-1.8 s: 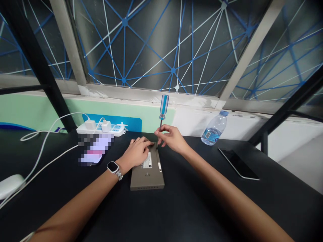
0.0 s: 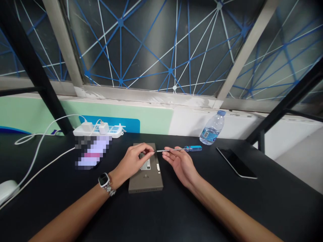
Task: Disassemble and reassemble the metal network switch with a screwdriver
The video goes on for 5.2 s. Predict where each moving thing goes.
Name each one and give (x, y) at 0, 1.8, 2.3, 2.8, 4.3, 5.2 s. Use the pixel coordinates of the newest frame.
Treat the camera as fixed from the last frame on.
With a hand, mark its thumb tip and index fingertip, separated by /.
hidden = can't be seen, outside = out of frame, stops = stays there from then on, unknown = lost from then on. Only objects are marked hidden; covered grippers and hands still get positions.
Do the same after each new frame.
blue-handled screwdriver: (180, 149) (177, 146) (175, 156) (172, 150) stops
metal network switch body with circuit board: (145, 169) (149, 170) (150, 169) (149, 161) (150, 160) (151, 169)
grey metal switch cover: hidden hidden hidden hidden (171, 150) (143, 138)
small screw: (155, 152) (118, 152) stops
left hand: (153, 152)/(153, 153) (150, 156)/(153, 149) (147, 149)/(140, 141) (142, 143)/(138, 128) (145, 147)/(143, 143) (143, 157)/(140, 151)
right hand: (170, 150)/(176, 148) (173, 149)/(176, 150) (171, 159)/(175, 155) (159, 161)/(160, 141) (178, 141)/(179, 139) (150, 141)/(148, 139)

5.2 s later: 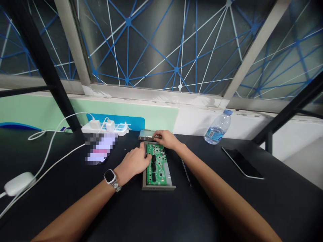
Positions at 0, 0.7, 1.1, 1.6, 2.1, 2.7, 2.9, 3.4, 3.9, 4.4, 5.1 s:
blue-handled screwdriver: (184, 165) (181, 156) (173, 133) (168, 124) stops
metal network switch body with circuit board: (157, 166) (157, 167) (155, 172) stops
left hand: (149, 154)/(146, 148) (160, 144)/(159, 141) (157, 145)/(161, 145) (162, 144)/(165, 143) (160, 144)/(164, 144) (160, 144)/(162, 145) (160, 144)/(161, 145) (160, 144)/(161, 145) (160, 144)/(162, 143) stops
right hand: (155, 139)/(154, 137) (172, 148)/(178, 154) (167, 125)/(169, 128) (162, 121)/(166, 122) (161, 122)/(164, 122) (158, 121)/(164, 125) (157, 119)/(166, 127) (157, 120)/(162, 125) (158, 120)/(161, 125) (159, 120)/(168, 126) (159, 122)/(165, 125)

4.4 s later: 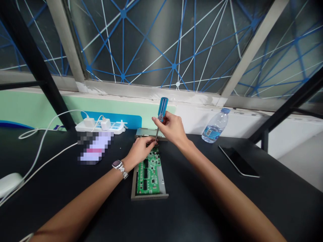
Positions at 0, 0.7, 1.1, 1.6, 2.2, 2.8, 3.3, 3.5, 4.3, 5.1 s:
right hand: (154, 118)/(164, 124) (154, 120)/(160, 123) (155, 120)/(161, 124) (155, 123)/(156, 123) (155, 130)/(158, 131) (156, 131)/(155, 130) stops

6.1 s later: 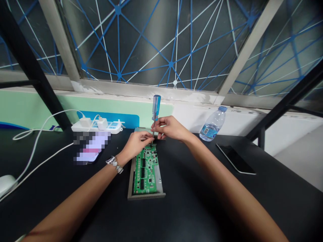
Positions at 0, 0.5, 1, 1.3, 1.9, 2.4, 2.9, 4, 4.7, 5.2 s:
blue-handled screwdriver: (155, 121) (155, 121) (155, 121) (155, 121) (155, 120) (154, 120) (180, 131) (182, 143) (174, 145) (175, 145)
left hand: (154, 139)/(154, 140) (158, 138)/(158, 141) (155, 139)/(155, 140) (157, 138)/(156, 140) (156, 139)/(156, 139) (152, 138)/(154, 139) (143, 148)/(146, 148) (146, 150)/(148, 149) (145, 149)/(147, 149) (136, 142)/(137, 143)
right hand: (152, 130)/(154, 130) (148, 129)/(150, 131) (152, 130)/(155, 130) (151, 131)/(151, 131) (152, 129)/(154, 129) (151, 129)/(153, 133) (166, 136)/(173, 135) (169, 144)/(178, 143) (167, 145)/(172, 145) (169, 142)/(171, 145)

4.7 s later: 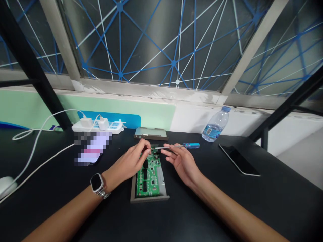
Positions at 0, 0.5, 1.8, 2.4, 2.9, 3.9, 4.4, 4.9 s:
blue-handled screwdriver: (178, 147) (179, 146) (180, 142) (156, 118) (156, 121) (155, 124) stops
metal network switch body with circuit board: (149, 175) (149, 175) (156, 175) (163, 177) stops
small screw: (151, 149) hidden (120, 150) stops
left hand: (148, 150)/(150, 151) (138, 143)/(139, 144) (143, 152)/(150, 148) (148, 153)/(152, 149) (148, 152)/(151, 149) (148, 152)/(152, 149) (152, 146)/(155, 141) (154, 142)/(157, 144)
right hand: (171, 146)/(175, 146) (173, 143)/(174, 146) (171, 142)/(176, 145) (151, 129)/(154, 128) (151, 129)/(153, 130) (151, 132)/(151, 133) (149, 133)/(150, 136) (149, 134)/(151, 138)

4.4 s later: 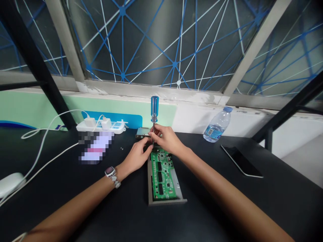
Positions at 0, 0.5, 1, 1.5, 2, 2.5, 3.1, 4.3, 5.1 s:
left hand: (153, 145)/(156, 141) (154, 142)/(158, 143) (154, 142)/(158, 140) (154, 142)/(158, 141) (155, 142)/(159, 142) (155, 142)/(158, 142) (152, 158)/(157, 142) stops
right hand: (150, 133)/(151, 135) (150, 134)/(152, 137) (151, 124)/(159, 127) (152, 121)/(159, 124) (152, 121)/(160, 125) stops

